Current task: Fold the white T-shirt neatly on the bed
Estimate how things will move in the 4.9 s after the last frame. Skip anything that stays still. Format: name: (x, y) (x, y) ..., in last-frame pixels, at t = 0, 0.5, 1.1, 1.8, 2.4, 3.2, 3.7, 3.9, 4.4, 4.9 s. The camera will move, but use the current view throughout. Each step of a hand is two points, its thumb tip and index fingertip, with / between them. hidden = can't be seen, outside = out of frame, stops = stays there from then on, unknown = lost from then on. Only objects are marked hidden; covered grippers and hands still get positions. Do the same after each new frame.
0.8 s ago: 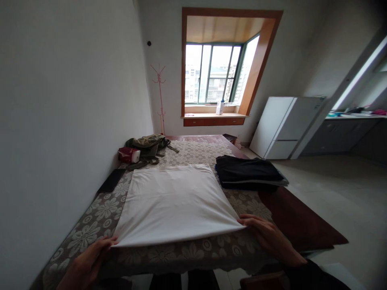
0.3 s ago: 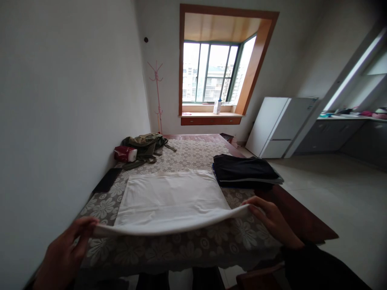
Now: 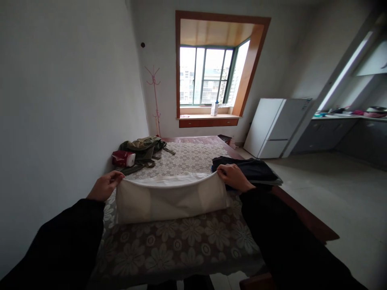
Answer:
left hand: (124, 177)/(124, 179) (133, 174)/(133, 176) (175, 189)/(175, 180) stops
right hand: (219, 172)/(217, 174) (209, 169)/(210, 169) (180, 188)/(179, 178) (177, 190)/(176, 179) (177, 190)/(177, 180) (177, 191)/(176, 181) (178, 190)/(175, 190) stops

